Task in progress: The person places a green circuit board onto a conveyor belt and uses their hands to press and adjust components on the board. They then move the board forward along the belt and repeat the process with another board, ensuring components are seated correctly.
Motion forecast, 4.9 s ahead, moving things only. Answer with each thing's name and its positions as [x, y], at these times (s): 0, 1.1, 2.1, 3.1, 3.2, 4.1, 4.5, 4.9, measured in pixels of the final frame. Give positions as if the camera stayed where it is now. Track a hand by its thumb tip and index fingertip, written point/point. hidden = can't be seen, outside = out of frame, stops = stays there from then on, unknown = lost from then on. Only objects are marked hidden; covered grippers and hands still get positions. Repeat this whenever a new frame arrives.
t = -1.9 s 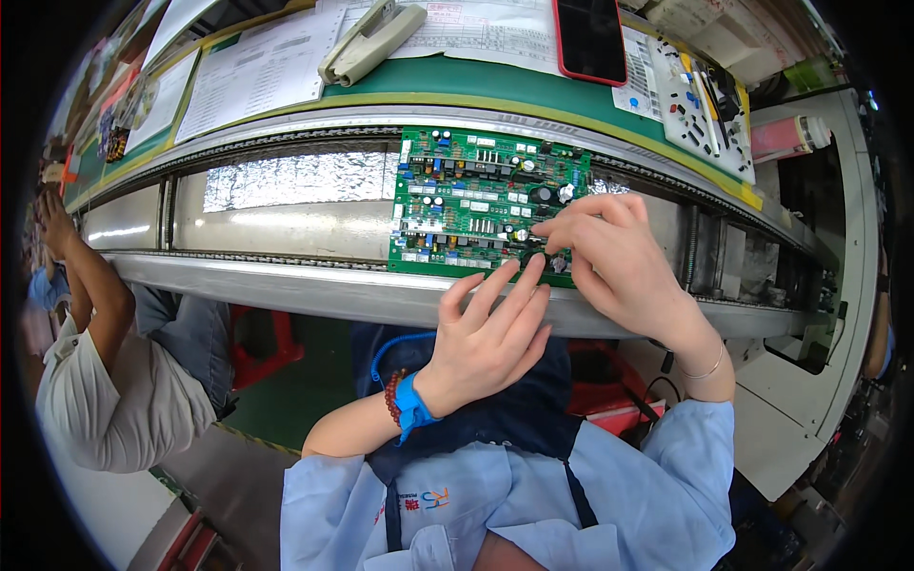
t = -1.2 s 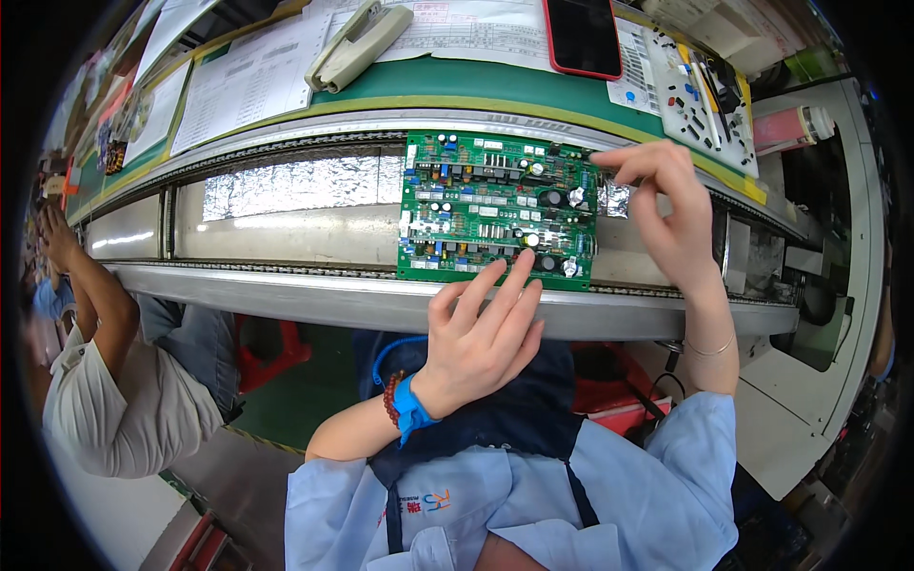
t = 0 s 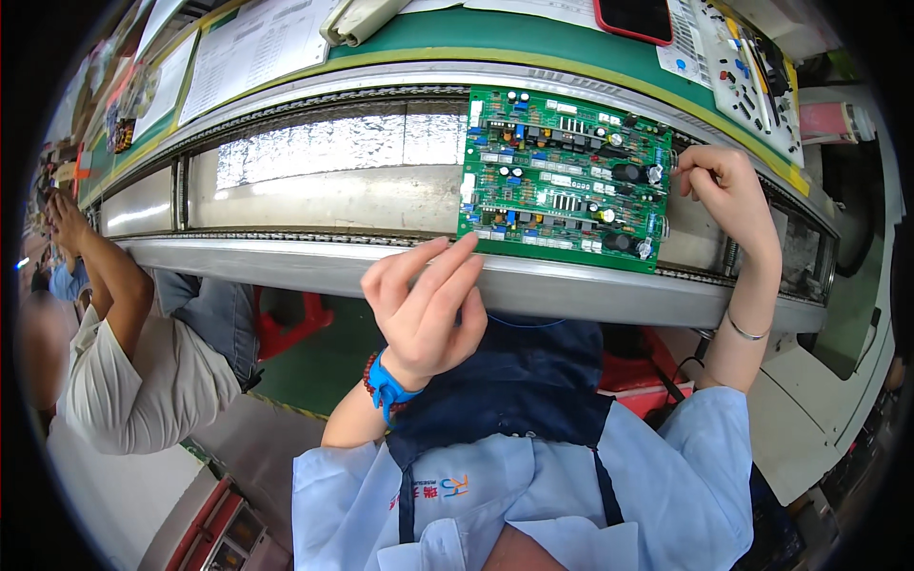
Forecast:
green circuit board: [568, 177] [568, 181] [537, 182] [526, 190] [528, 190] [536, 188] [546, 185] [561, 177]
left hand: [462, 286]/[477, 256] [523, 307]/[544, 285] [578, 309]/[594, 288] [580, 394]/[578, 383] stops
right hand: [694, 173]/[678, 175] [687, 177]/[675, 184] [665, 185]/[655, 177] [631, 252]/[646, 191] [632, 252]/[647, 190] [642, 206]/[657, 190] [673, 172]/[687, 185] [665, 189]/[654, 166]

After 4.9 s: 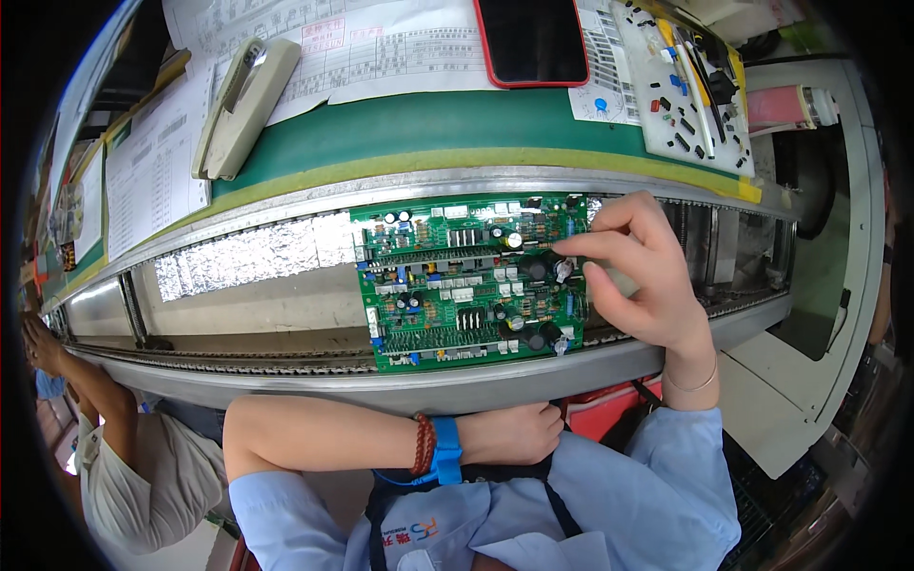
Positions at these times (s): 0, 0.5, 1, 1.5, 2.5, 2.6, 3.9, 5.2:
green circuit board: [473, 280] [483, 278] [498, 278] [507, 279] [541, 276] [541, 276] [568, 275] [603, 275]
right hand: [590, 268]/[574, 249] [587, 273]/[554, 242] [648, 215]/[628, 193] [641, 222]/[657, 207] [647, 210]/[657, 220] [648, 209]/[658, 219] [635, 277]/[619, 265] [687, 265]/[683, 262]

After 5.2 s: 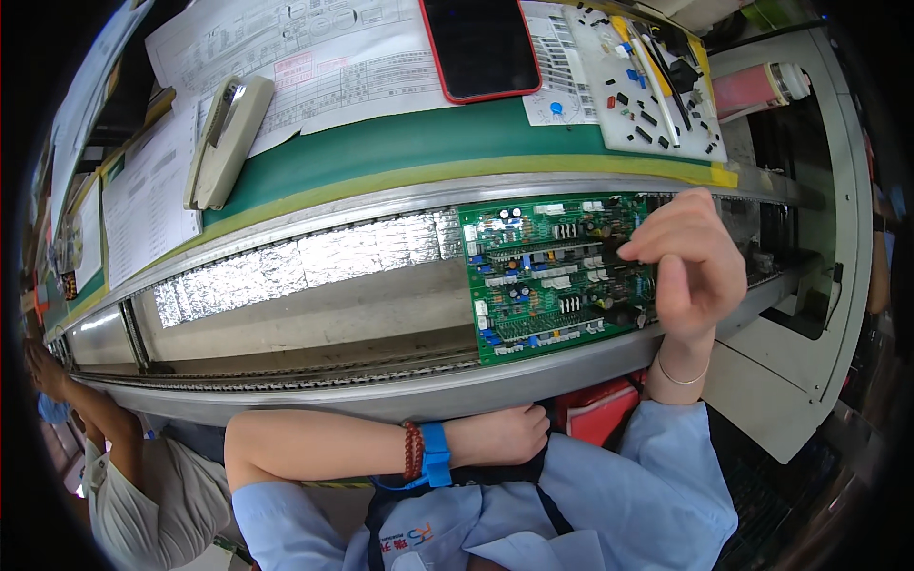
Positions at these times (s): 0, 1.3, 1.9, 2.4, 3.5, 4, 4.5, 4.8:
left hand: [524, 438]/[523, 430] [483, 445]/[494, 423] [480, 429]/[489, 400] [478, 427]/[492, 397] [470, 402]/[475, 381] [465, 404]/[476, 383] stops
right hand: [652, 256]/[645, 253] [699, 201]/[681, 226] [679, 207]/[670, 241] [678, 206]/[668, 236] [672, 182]/[659, 211] stops

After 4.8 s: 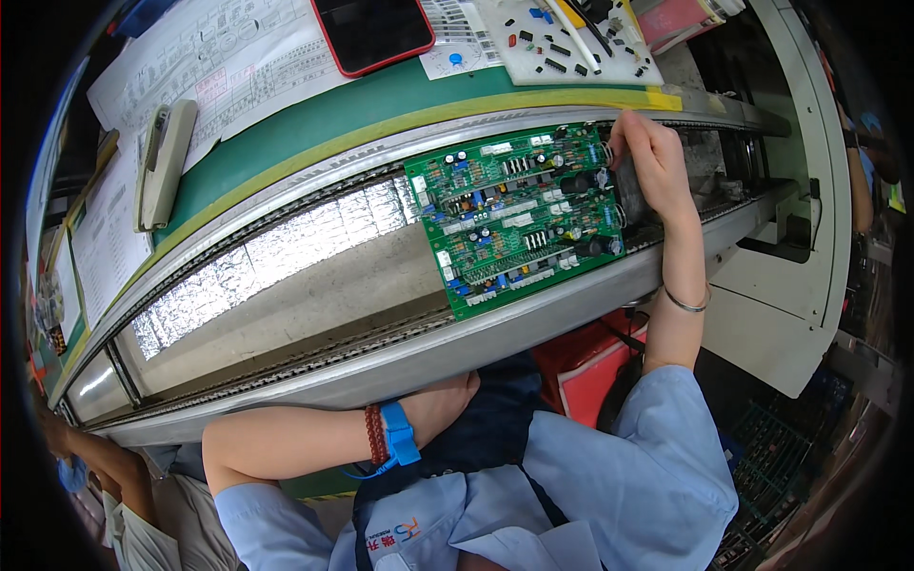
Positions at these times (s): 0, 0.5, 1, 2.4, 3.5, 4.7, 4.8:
green circuit board: [523, 216] [524, 215] [523, 215] [532, 217] [542, 215] [546, 204] [548, 206]
left hand: [453, 384]/[461, 362] [453, 384]/[461, 362] [461, 378]/[461, 361] [472, 372]/[464, 357] [481, 370]/[472, 352] [490, 366]/[480, 351] [489, 367]/[479, 351]

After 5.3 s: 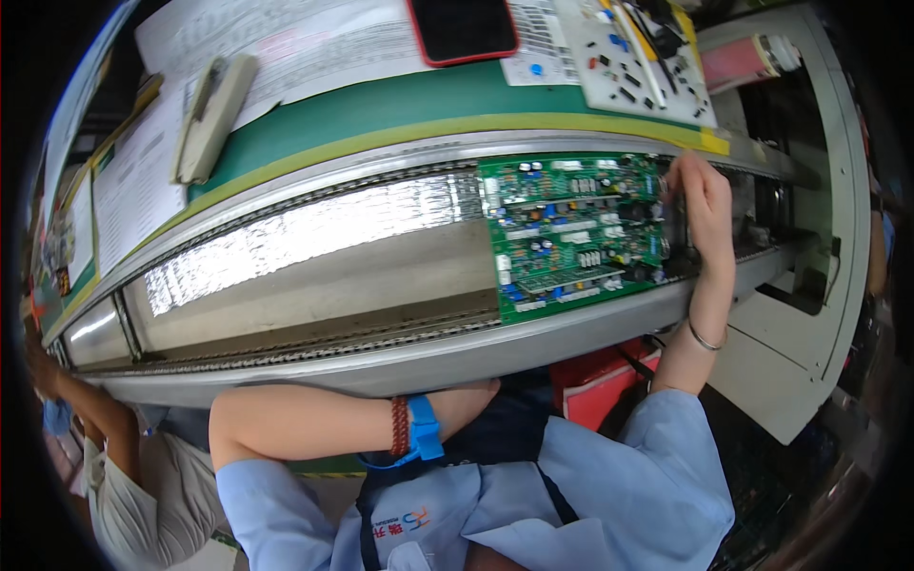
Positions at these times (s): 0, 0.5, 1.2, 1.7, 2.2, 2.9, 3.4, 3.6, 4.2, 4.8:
green circuit board: [580, 233] [577, 233] [575, 233] [579, 234] [582, 231] [586, 227] [580, 254] [589, 259] [598, 247] [607, 247]
left hand: [495, 377]/[487, 363] [490, 375]/[478, 361] [477, 380]/[479, 364] [490, 377]/[482, 357] [493, 377]/[485, 353] [485, 377]/[484, 354] [479, 369]/[486, 355] [485, 365]/[488, 352] stops

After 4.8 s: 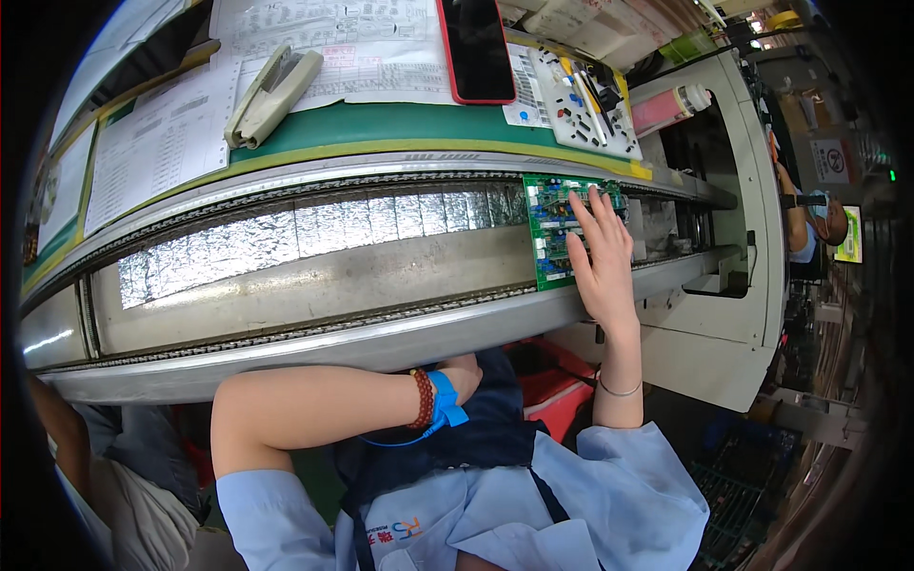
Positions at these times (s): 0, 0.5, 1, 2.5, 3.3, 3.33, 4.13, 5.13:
green circuit board: [580, 230] [580, 232] [605, 230] stops
left hand: [457, 378]/[455, 372] [458, 378]/[456, 371] [452, 378]/[453, 368] [448, 381]/[451, 370] [448, 380]/[450, 368] [448, 380]/[449, 368] [446, 380]/[451, 365] [438, 380]/[448, 367]
right hand: [568, 238]/[574, 196] [579, 235]/[589, 195] [461, 265]/[454, 223] [460, 258]/[454, 241] [457, 261]/[449, 248] [457, 262]/[449, 250] [451, 265]/[457, 255] [558, 245]/[569, 228]

